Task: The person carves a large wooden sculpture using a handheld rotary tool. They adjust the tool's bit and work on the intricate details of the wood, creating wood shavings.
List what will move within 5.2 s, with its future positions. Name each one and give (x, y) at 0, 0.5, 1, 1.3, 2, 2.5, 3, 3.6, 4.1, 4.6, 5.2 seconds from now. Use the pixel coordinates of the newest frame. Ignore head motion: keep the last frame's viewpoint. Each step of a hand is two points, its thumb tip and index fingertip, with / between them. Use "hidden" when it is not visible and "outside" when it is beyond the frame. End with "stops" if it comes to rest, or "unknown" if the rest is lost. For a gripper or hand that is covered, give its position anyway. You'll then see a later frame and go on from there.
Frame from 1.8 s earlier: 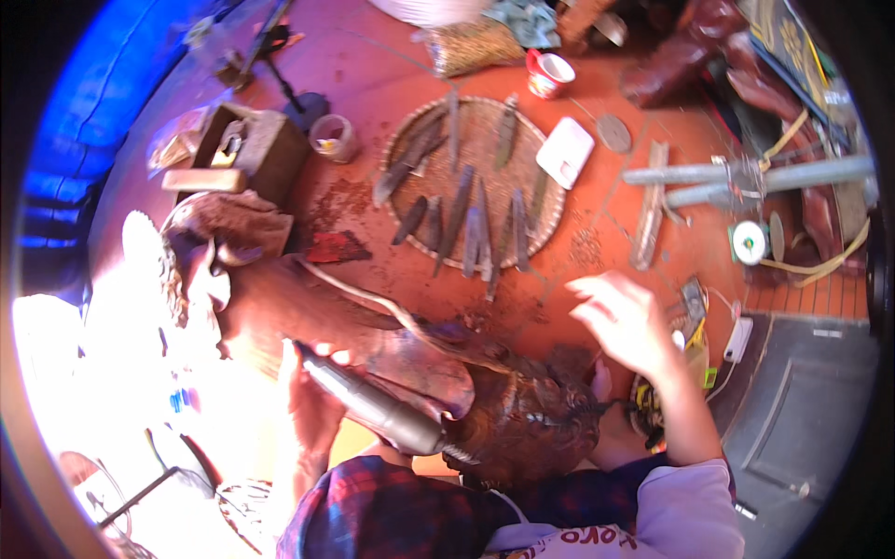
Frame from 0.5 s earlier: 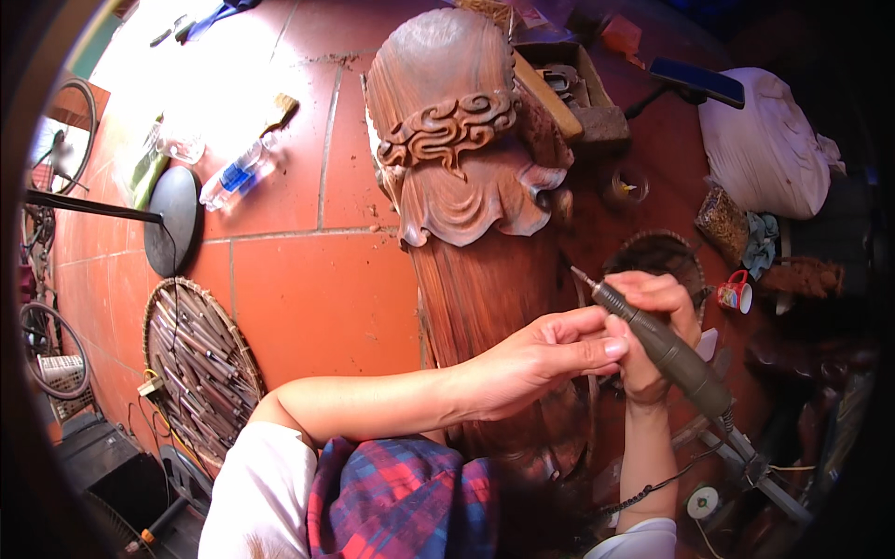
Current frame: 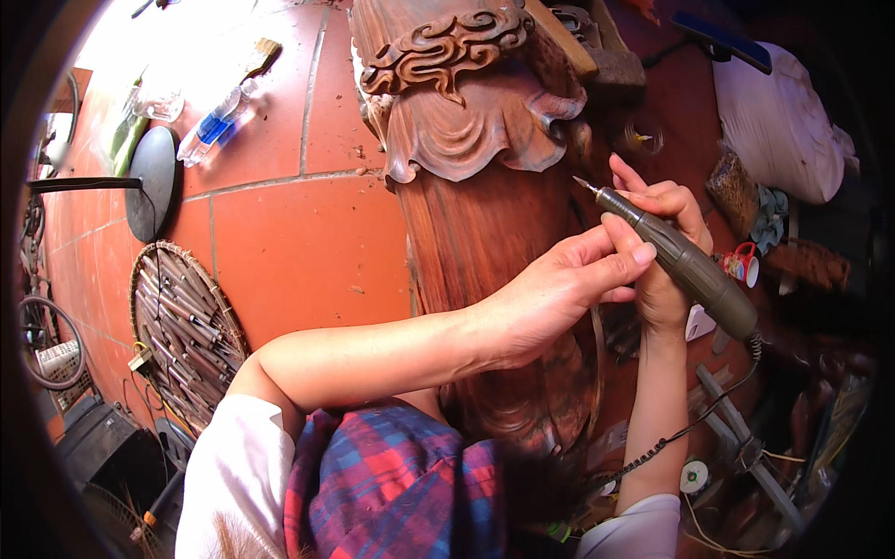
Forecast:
dark grey handheld rotary tool: (680, 261) (676, 244) (676, 230) (678, 235) (669, 243) (655, 232) (651, 236) (667, 235) (665, 237) (661, 235) (648, 248)
left hand: (645, 249)/(663, 240) (640, 232)/(653, 210) (643, 216)/(657, 203) (637, 216)/(656, 206) (619, 215)/(642, 209) (606, 204)/(634, 197) (603, 202)/(631, 198) (623, 214)/(644, 204) (616, 203)/(639, 203) (605, 207)/(633, 191) (593, 211)/(623, 193)
right hand: (618, 215)/(637, 205) (606, 187)/(629, 188) (607, 175)/(630, 176) (607, 179)/(628, 179) (596, 183)/(615, 179) (590, 179)/(611, 177) (587, 181)/(608, 178) (598, 182)/(618, 186) (595, 181)/(615, 182) (592, 181)/(612, 173) (588, 188)/(607, 178)

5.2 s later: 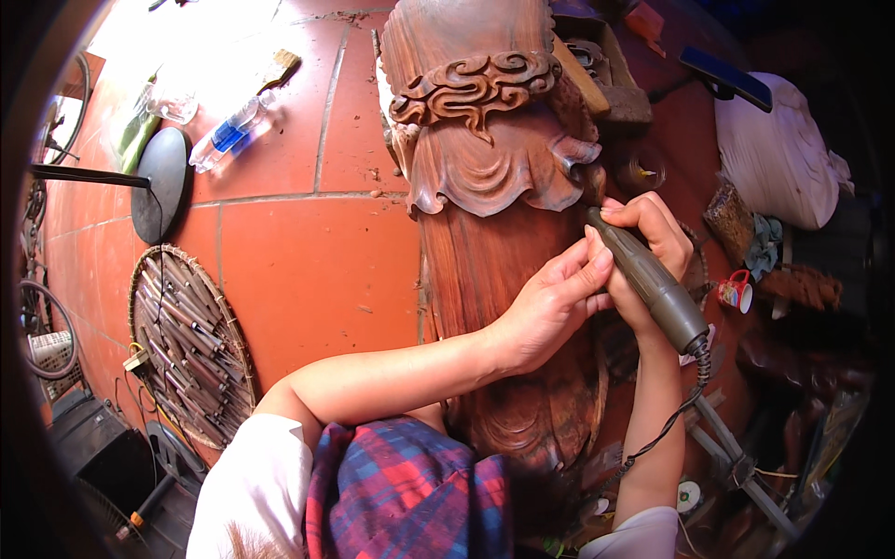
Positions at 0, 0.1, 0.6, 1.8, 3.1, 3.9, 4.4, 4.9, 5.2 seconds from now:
dark grey handheld rotary tool: (649, 279) (643, 277) (640, 282) (679, 258) (676, 259) (685, 249) (689, 236) (704, 249) (705, 184)
left hand: (602, 247)/(627, 229) (597, 245)/(622, 226) (598, 250)/(621, 233) (609, 364)/(664, 293) (607, 364)/(660, 290) (611, 359)/(668, 286) (610, 352)/(670, 279) (611, 366)/(671, 296) (630, 353)/(689, 283)
right hand: (597, 224)/(615, 216) (594, 223)/(613, 215) (596, 225)/(611, 218) (618, 214)/(635, 221) (610, 212)/(629, 210) (622, 210)/(639, 212) (627, 203)/(643, 205) (636, 217)/(654, 215) (635, 188)/(650, 183)

